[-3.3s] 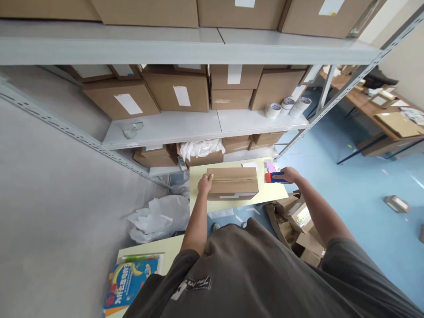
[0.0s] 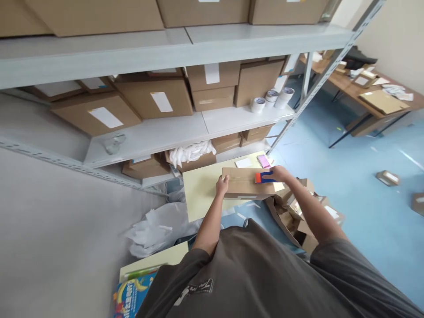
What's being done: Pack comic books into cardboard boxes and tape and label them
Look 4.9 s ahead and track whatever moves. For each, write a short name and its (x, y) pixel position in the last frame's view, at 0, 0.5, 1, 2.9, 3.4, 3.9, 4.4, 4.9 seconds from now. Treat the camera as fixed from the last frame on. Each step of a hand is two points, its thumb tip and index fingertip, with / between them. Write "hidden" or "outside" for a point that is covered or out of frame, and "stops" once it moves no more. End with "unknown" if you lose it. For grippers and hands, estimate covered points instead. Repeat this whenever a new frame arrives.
brown cardboard box: (246, 183) (236, 180) (216, 183) (215, 179) (223, 176) (221, 179) stops
orange and blue tape dispenser: (264, 178) (275, 177) (208, 174) (258, 181) stops
left hand: (227, 175)/(225, 175) (214, 175)/(215, 177) (187, 176)/(191, 177) (197, 173)/(198, 176) (201, 184)/(203, 179) (213, 193)/(204, 187) (241, 165)/(239, 161) (241, 164)/(234, 163)
right hand: (262, 177)/(272, 178) (272, 176)/(283, 179) (201, 175)/(210, 168) (242, 172)/(239, 174) (239, 180)/(241, 181) (238, 184)/(241, 182) (250, 167)/(251, 163) (248, 169)/(245, 164)

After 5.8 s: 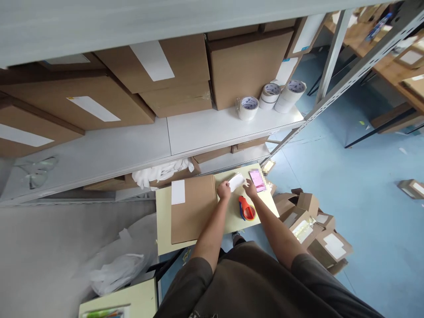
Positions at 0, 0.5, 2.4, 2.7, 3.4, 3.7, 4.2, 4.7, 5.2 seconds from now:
strip of white labels: (236, 182) (233, 184) (250, 176) (240, 180) (245, 177) stops
white adhesive label: hidden hidden (233, 191) (228, 191) (209, 193) (211, 194) (215, 203) (211, 217) (204, 218)
left hand: (228, 184)/(230, 183) (225, 185)/(228, 184) (236, 186)/(235, 181) unknown
right hand: (241, 186)/(245, 180) (241, 184)/(241, 182) (265, 188)/(264, 187) (253, 193)/(251, 189) (227, 211)/(226, 211) (228, 212)/(228, 212) (226, 214)/(226, 213) (219, 222)/(219, 219) (203, 228)/(209, 223)

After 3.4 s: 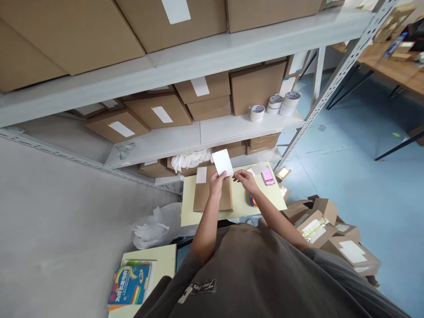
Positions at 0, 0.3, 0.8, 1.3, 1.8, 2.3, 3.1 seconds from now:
white adhesive label: (223, 163) (224, 163) (227, 168) (223, 175) (218, 177) (210, 172) (189, 177)
left hand: (227, 171)/(226, 170) (228, 171)/(227, 171) (229, 172)/(222, 167) (218, 174)/(223, 178) (218, 179)/(221, 182) (162, 180)/(167, 182) (165, 188)/(167, 189)
right hand: (234, 174)/(234, 177) (235, 175)/(235, 178) (233, 174)/(233, 177) (228, 177)/(228, 180) (217, 181)/(221, 183) (210, 172)/(215, 169) (186, 170)/(192, 172)

